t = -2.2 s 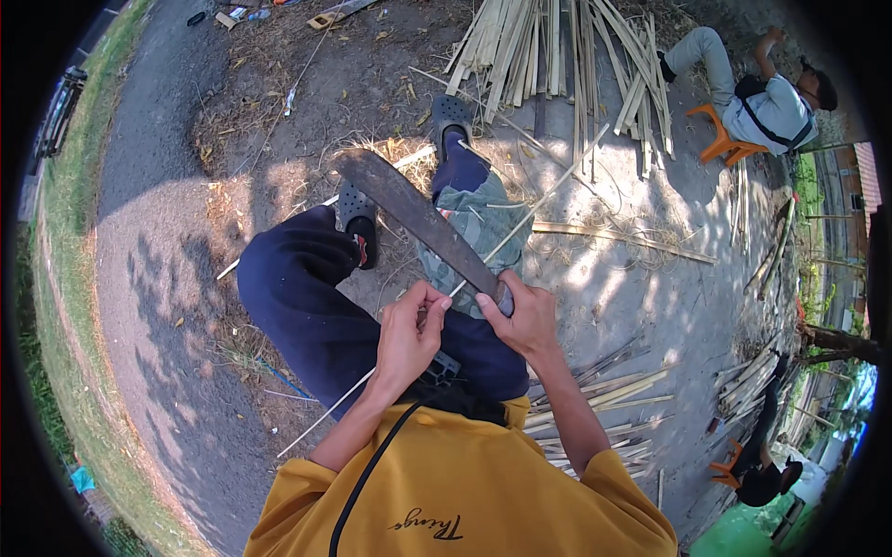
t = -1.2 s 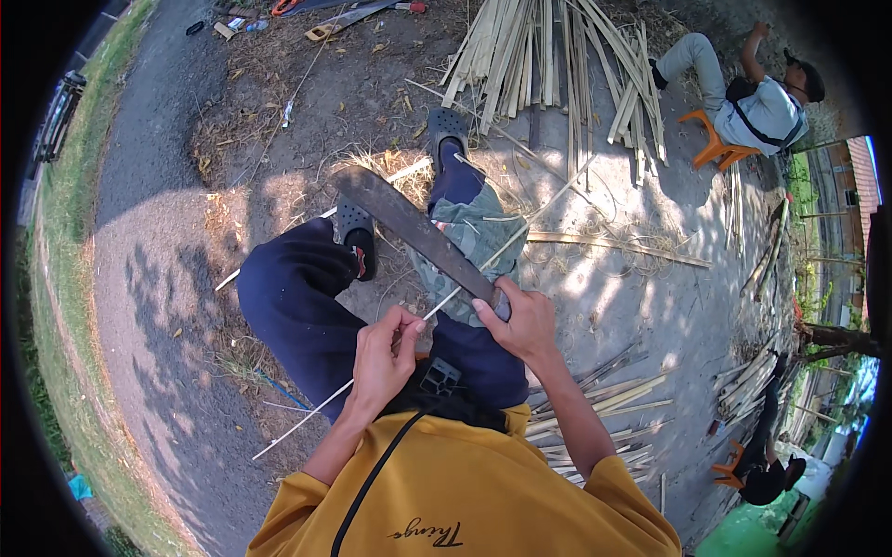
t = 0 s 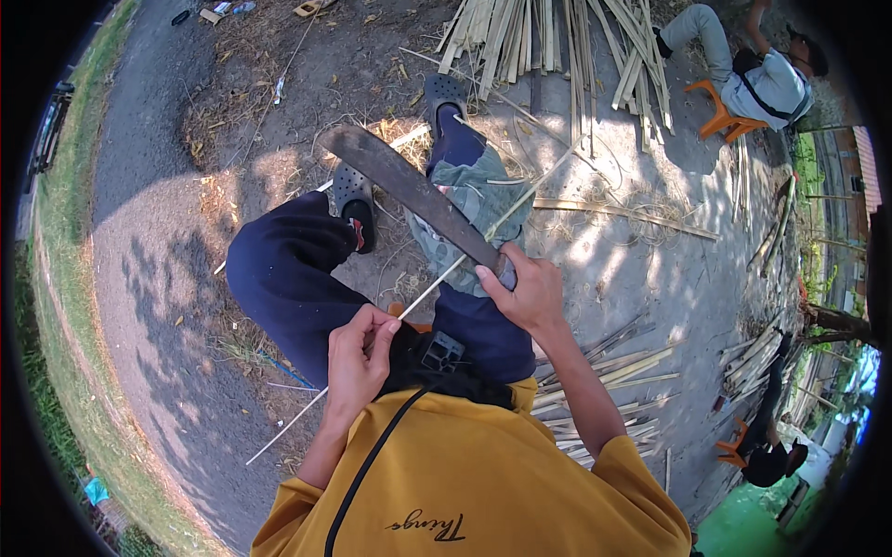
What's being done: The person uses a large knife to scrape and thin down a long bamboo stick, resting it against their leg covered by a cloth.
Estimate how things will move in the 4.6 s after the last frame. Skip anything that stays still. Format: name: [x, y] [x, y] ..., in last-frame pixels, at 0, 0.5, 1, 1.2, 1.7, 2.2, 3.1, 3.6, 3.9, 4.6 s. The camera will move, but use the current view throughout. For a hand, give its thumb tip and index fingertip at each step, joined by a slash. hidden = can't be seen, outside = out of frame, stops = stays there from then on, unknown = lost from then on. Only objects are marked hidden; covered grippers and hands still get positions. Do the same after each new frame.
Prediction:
large knife: [418, 196] [428, 192] [415, 198] [421, 195] [422, 192] [416, 198] [406, 203] [398, 216] [404, 208] [405, 210]
long thin bamboo stick: [422, 297] [412, 306] [391, 316] [389, 315] [367, 328] [357, 335] [446, 262] [471, 245] stops
left hand: [393, 317]/[390, 325] [361, 343]/[361, 353] [335, 357]/[334, 367] [337, 351]/[335, 361] [302, 371]/[301, 381] [291, 374]/[286, 383] [430, 270]/[428, 270] [452, 262]/[454, 260] [458, 267]/[453, 261] [428, 279]/[432, 286]

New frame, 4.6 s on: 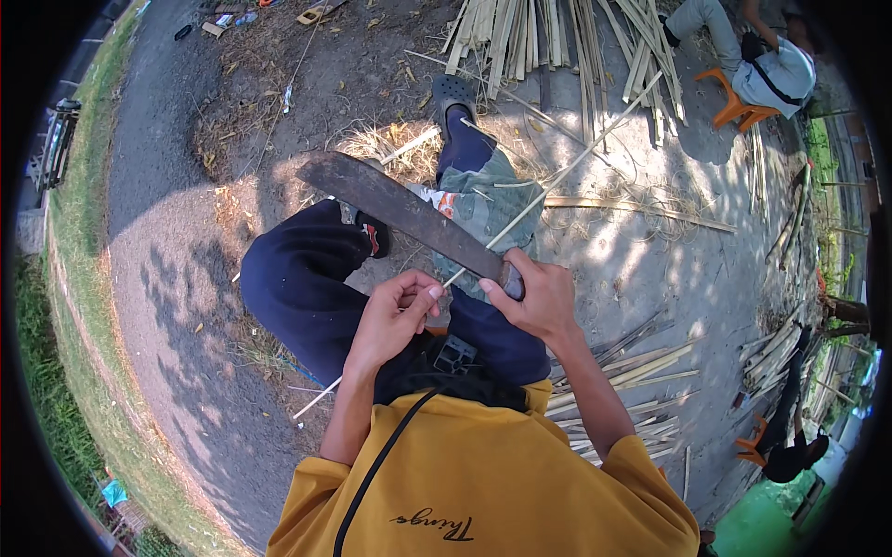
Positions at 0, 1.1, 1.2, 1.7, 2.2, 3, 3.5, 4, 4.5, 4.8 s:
long thin bamboo stick: [488, 246] [498, 245] [478, 268] [494, 244] [474, 271] [496, 249] [473, 278] stops
left hand: [438, 284]/[443, 291] [451, 287]/[451, 294] [440, 298]/[441, 304] [450, 287]/[451, 294] [423, 317]/[425, 324] [470, 271]/[471, 278] [425, 326]/[425, 334] [442, 304]/[442, 311] [425, 323]/[427, 332] [445, 303]/[446, 313]

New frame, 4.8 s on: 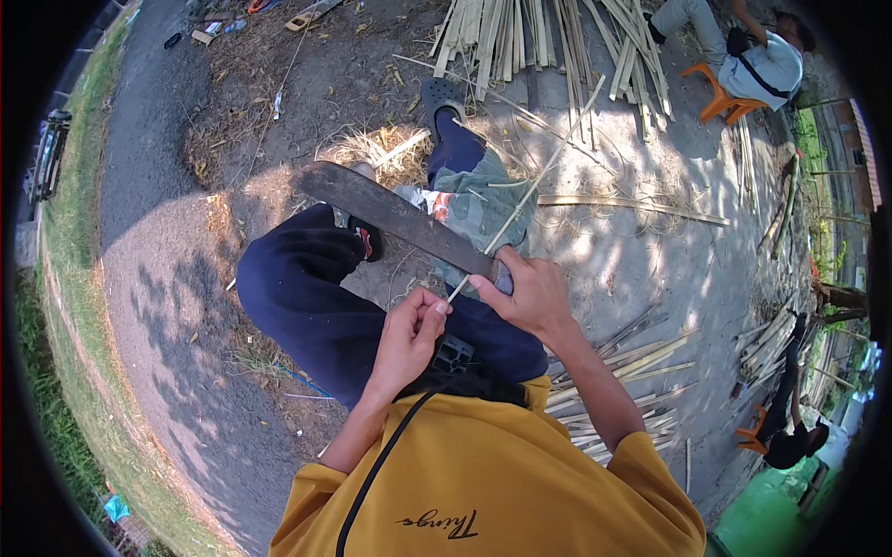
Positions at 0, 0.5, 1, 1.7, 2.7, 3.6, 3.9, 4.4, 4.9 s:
large knife: [404, 221] [417, 200] [413, 209] [415, 200] [409, 214] [416, 203] [414, 205] [421, 201] [409, 213]
long thin bamboo stick: [464, 281] [458, 285] [462, 280] [441, 300] [467, 273] [431, 308] [447, 288] [411, 333] [435, 304]
left hand: [441, 301]/[442, 311] [411, 334]/[416, 346] [421, 320]/[422, 330] [381, 349]/[384, 347] [465, 279]/[469, 290] [401, 335]/[395, 318] [455, 284]/[458, 287] [406, 335]/[411, 348] [436, 300]/[438, 316]

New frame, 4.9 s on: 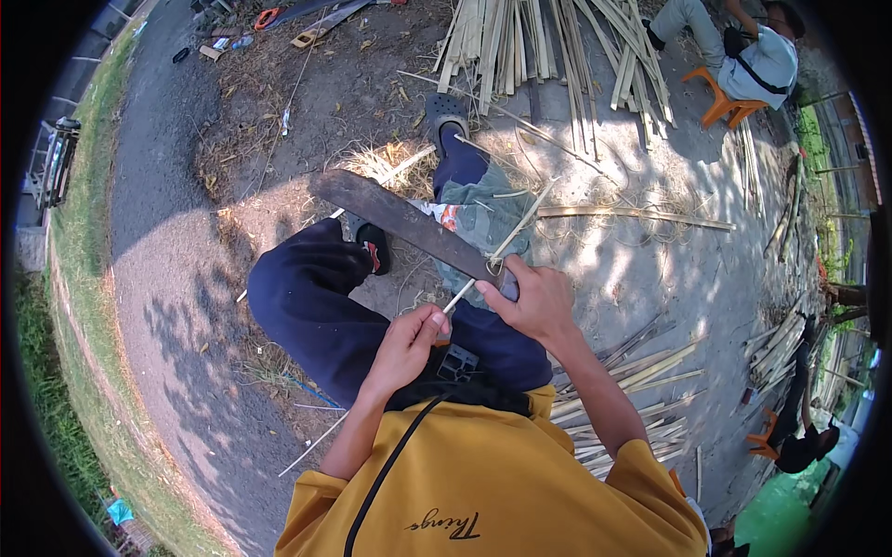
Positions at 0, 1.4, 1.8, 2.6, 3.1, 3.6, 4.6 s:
long thin bamboo stick: [440, 315] [423, 337] [433, 323] [411, 347] [408, 358] [434, 334] [424, 344]
left hand: [441, 311]/[444, 327] [423, 334]/[423, 355] [429, 324]/[431, 344] [410, 346]/[411, 366] [406, 357]/[406, 376] [432, 333]/[433, 341] [431, 349]/[410, 344]

